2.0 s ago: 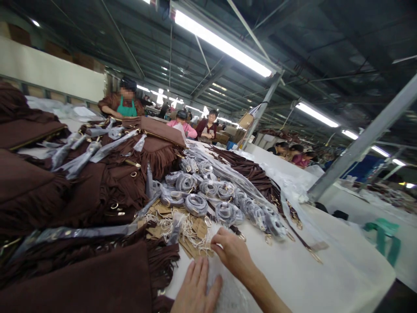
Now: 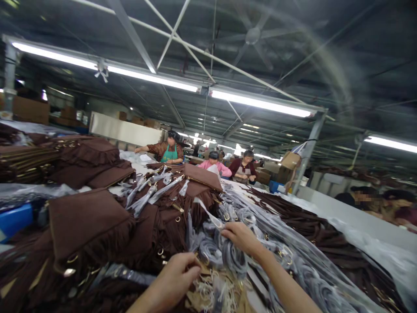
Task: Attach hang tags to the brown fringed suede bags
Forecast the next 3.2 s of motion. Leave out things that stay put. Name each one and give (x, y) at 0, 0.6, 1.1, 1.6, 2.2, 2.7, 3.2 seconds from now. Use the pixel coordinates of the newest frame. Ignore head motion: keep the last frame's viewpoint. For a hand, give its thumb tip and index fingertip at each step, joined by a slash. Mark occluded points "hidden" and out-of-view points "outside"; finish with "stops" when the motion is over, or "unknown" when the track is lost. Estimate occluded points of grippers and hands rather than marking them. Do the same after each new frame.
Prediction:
coiled strap wrapped in clear plastic: (233, 255) (119, 274) (121, 263) (125, 255) (126, 276) (127, 277) (128, 285)
left hand: (197, 272)/(202, 276) (121, 234)/(143, 244) (124, 242)/(139, 241) (127, 231)/(137, 238) (131, 249)/(145, 239) (130, 248)/(140, 244) (137, 250)/(142, 258)
right hand: (222, 232)/(226, 239) (121, 277)/(122, 288) (130, 248)/(129, 261) unknown

